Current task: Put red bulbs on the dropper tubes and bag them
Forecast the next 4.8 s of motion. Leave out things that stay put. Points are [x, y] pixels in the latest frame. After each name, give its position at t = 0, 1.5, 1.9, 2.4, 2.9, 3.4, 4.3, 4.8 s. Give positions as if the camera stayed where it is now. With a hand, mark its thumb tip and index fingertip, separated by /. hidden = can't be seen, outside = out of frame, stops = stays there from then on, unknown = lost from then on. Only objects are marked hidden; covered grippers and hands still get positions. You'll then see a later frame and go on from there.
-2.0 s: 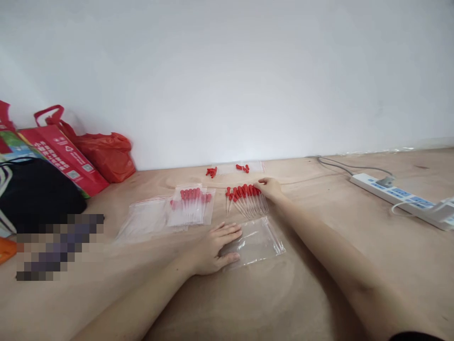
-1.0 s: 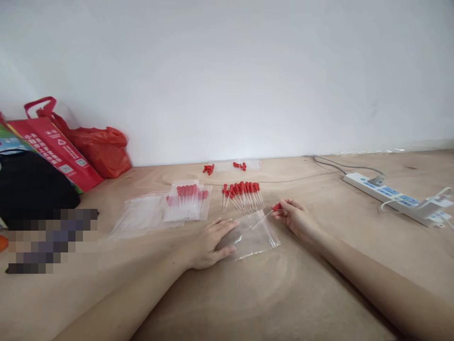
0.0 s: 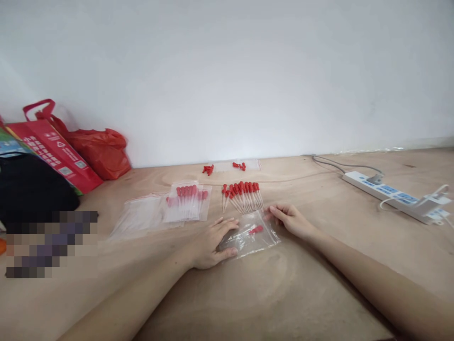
dropper with red bulb: [260, 195] [281, 211] [266, 216] [248, 231] stops
dropper with red bulb: hidden [259, 196] [259, 196] [259, 196] [259, 195] [280, 199] [276, 210] [261, 216]
right hand: [269, 210]/[265, 217] [291, 196]/[292, 196] [280, 201]/[284, 202] [262, 223]/[262, 226] [257, 186]/[260, 185] [283, 186]/[284, 186] [287, 198]/[293, 199] [274, 206]/[277, 206]

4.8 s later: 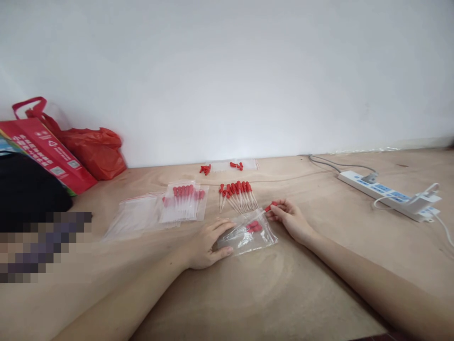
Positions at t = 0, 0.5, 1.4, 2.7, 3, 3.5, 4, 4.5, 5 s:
dropper with red bulb: [258, 216] [242, 226] [243, 228] [243, 228] [243, 228] [243, 228] hidden hidden hidden
dropper with red bulb: [252, 195] [252, 195] [253, 194] [277, 206] [275, 210] [258, 216] [241, 225] stops
right hand: [270, 206]/[274, 205] [257, 220]/[255, 222] [248, 187]/[251, 186] [279, 203]/[288, 200] [276, 207]/[279, 204] [263, 214]/[269, 212] [255, 216]/[257, 220] [253, 189]/[254, 188] [262, 181]/[263, 184]

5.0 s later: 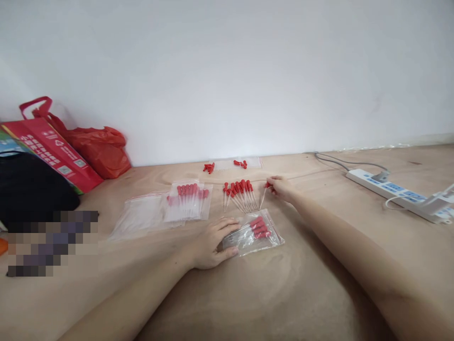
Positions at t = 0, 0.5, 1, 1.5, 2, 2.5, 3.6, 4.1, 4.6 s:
clear zip bag: [253, 234] [255, 236] [255, 236] [255, 235] [255, 235] [254, 235] [251, 238] [295, 201] [290, 197]
dropper with red bulb: [265, 194] [287, 218] [288, 217] [282, 226] [265, 238] [258, 241] hidden hidden hidden
left hand: [236, 253]/[242, 228] [236, 250]/[242, 228] [237, 251]/[243, 228] [237, 250]/[243, 227] [237, 250]/[243, 227] [237, 250]/[243, 227] [175, 200]/[172, 199] [141, 211]/[137, 222] unknown
right hand: [266, 180]/[267, 183] [295, 198]/[296, 204] [299, 198]/[299, 203] [295, 214]/[299, 218] [276, 226]/[276, 234] [269, 230]/[281, 233] [269, 228]/[280, 231] [282, 183]/[282, 184] [256, 184]/[255, 183]

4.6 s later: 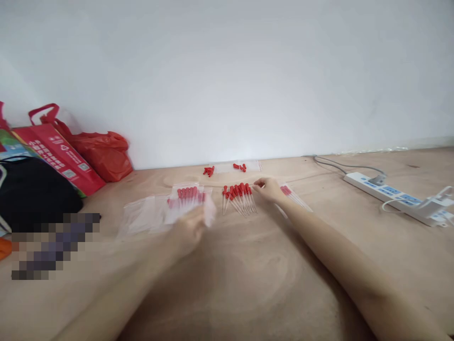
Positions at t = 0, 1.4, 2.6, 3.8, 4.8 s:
dropper with red bulb: [253, 199] [271, 218] [242, 243] [248, 243] [248, 243]
dropper with red bulb: hidden hidden hidden [275, 206] [284, 214]
right hand: [256, 187]/[255, 186] [283, 201]/[286, 201] [258, 241]/[255, 239] [271, 199]/[273, 186] [288, 210]/[292, 204]

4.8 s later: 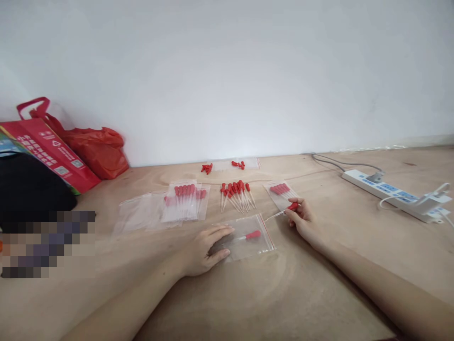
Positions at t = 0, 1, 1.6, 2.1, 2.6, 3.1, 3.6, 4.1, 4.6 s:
dropper with red bulb: [282, 211] [243, 236] stops
dropper with red bulb: [250, 196] [250, 196] [252, 194] [270, 193] [278, 209] [255, 227] [243, 234] stops
left hand: [227, 252]/[234, 233] [228, 252]/[236, 232] [227, 251]/[222, 249] [227, 253]/[231, 242] [228, 251]/[235, 237] [228, 251]/[234, 232] [228, 251]/[235, 233] [227, 252]/[237, 237] [227, 252]/[237, 238]
right hand: [286, 208]/[290, 201] [259, 232]/[252, 230] [249, 191]/[251, 188] [270, 185]/[270, 177] [281, 202]/[286, 197] [266, 227]/[263, 225] [260, 229]/[261, 228] [249, 190]/[251, 191] [244, 175]/[246, 180]

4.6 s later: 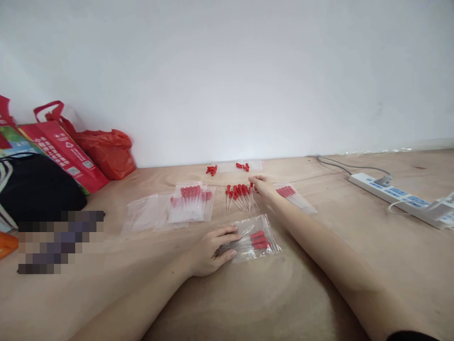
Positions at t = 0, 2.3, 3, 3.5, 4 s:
dropper with red bulb: [250, 197] [246, 234] [246, 234] hidden hidden
dropper with red bulb: hidden [274, 198] [267, 216] [248, 231] [243, 230]
left hand: [233, 253]/[243, 239] [234, 253]/[242, 237] [234, 252]/[241, 225] [234, 252]/[242, 227] [233, 251]/[243, 229]
right hand: [249, 177]/[251, 182] [273, 186]/[272, 180] [275, 208]/[281, 206] [261, 226]/[264, 223] [258, 220]/[259, 227]

